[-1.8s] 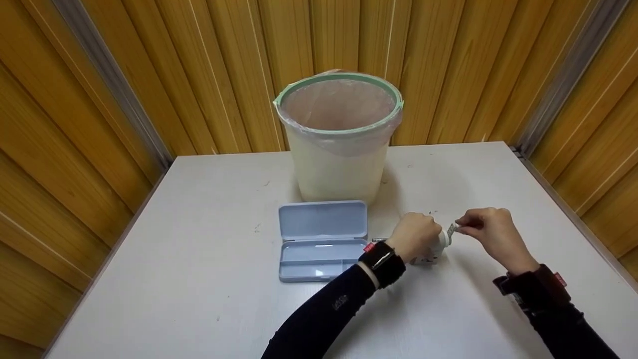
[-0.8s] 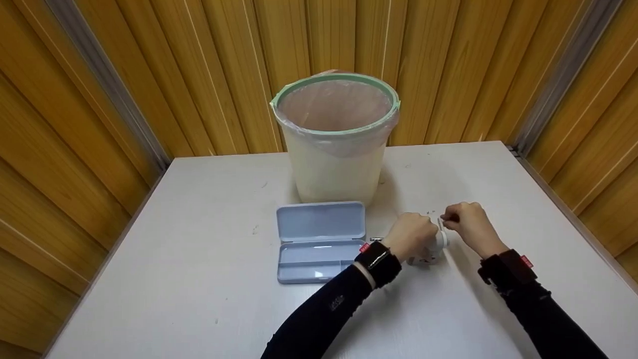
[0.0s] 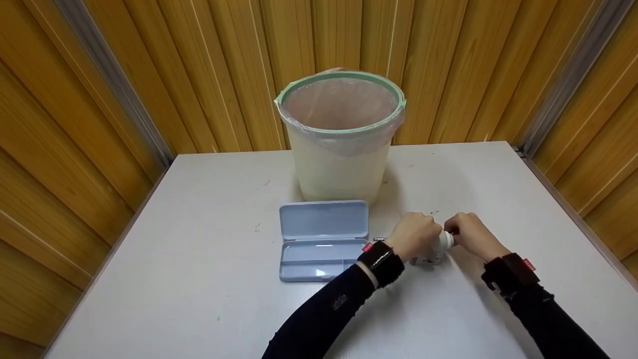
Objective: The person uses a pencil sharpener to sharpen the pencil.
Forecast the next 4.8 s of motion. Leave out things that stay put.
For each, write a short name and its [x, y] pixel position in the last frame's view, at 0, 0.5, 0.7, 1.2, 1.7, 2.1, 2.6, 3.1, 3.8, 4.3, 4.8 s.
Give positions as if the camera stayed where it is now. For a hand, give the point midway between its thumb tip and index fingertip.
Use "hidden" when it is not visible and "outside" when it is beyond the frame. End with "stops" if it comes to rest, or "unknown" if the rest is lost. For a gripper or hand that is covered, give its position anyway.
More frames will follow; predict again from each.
right hand: [451, 243] [453, 258] [454, 259] [452, 262] [456, 267] [462, 270] [466, 259] [466, 254] [464, 235] [459, 227] [456, 225]

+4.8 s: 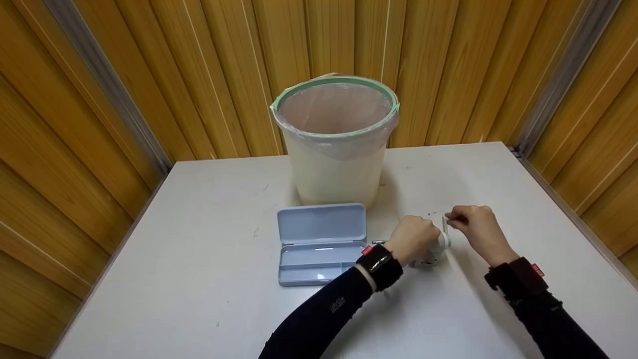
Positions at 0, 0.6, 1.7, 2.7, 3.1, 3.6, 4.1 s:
right hand: [453, 225] [452, 224] [449, 230] [448, 258] stops

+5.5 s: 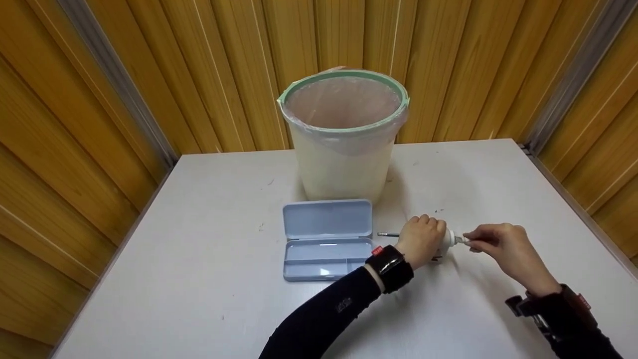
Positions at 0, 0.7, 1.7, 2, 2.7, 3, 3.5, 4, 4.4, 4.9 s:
right hand: [471, 246] [466, 225] [460, 224] [458, 226] [457, 233] [456, 243] [458, 255] [459, 262] [460, 267] [465, 270]

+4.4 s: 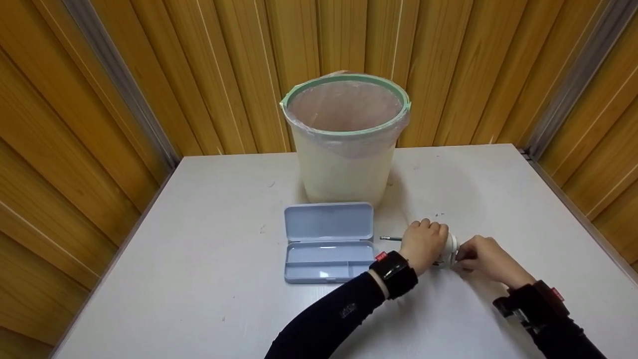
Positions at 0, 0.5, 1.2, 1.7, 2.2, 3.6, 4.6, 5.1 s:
right hand: [460, 271] [465, 274] [473, 260] [472, 246] [471, 238] [460, 228] [458, 231] [455, 240]

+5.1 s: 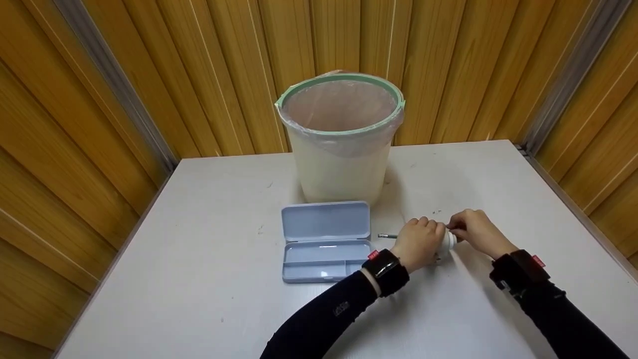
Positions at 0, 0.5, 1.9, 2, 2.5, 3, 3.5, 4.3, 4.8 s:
right hand: [453, 237] [454, 253] [462, 273] [461, 273] [469, 258] [471, 248] [470, 243] [467, 228] [462, 222]

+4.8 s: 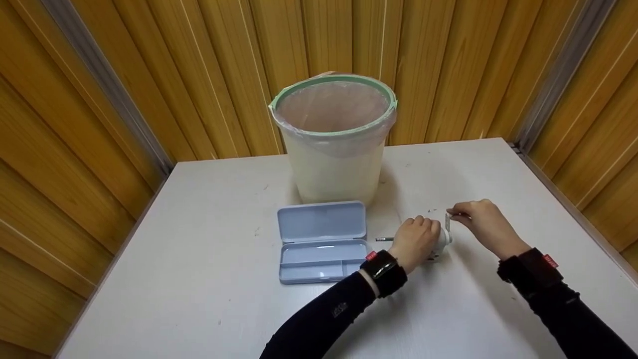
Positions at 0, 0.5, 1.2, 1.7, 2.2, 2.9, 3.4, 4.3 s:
right hand: [456, 220] [452, 219] [447, 232] [448, 242] [451, 257] [456, 264] [460, 265] [463, 232]

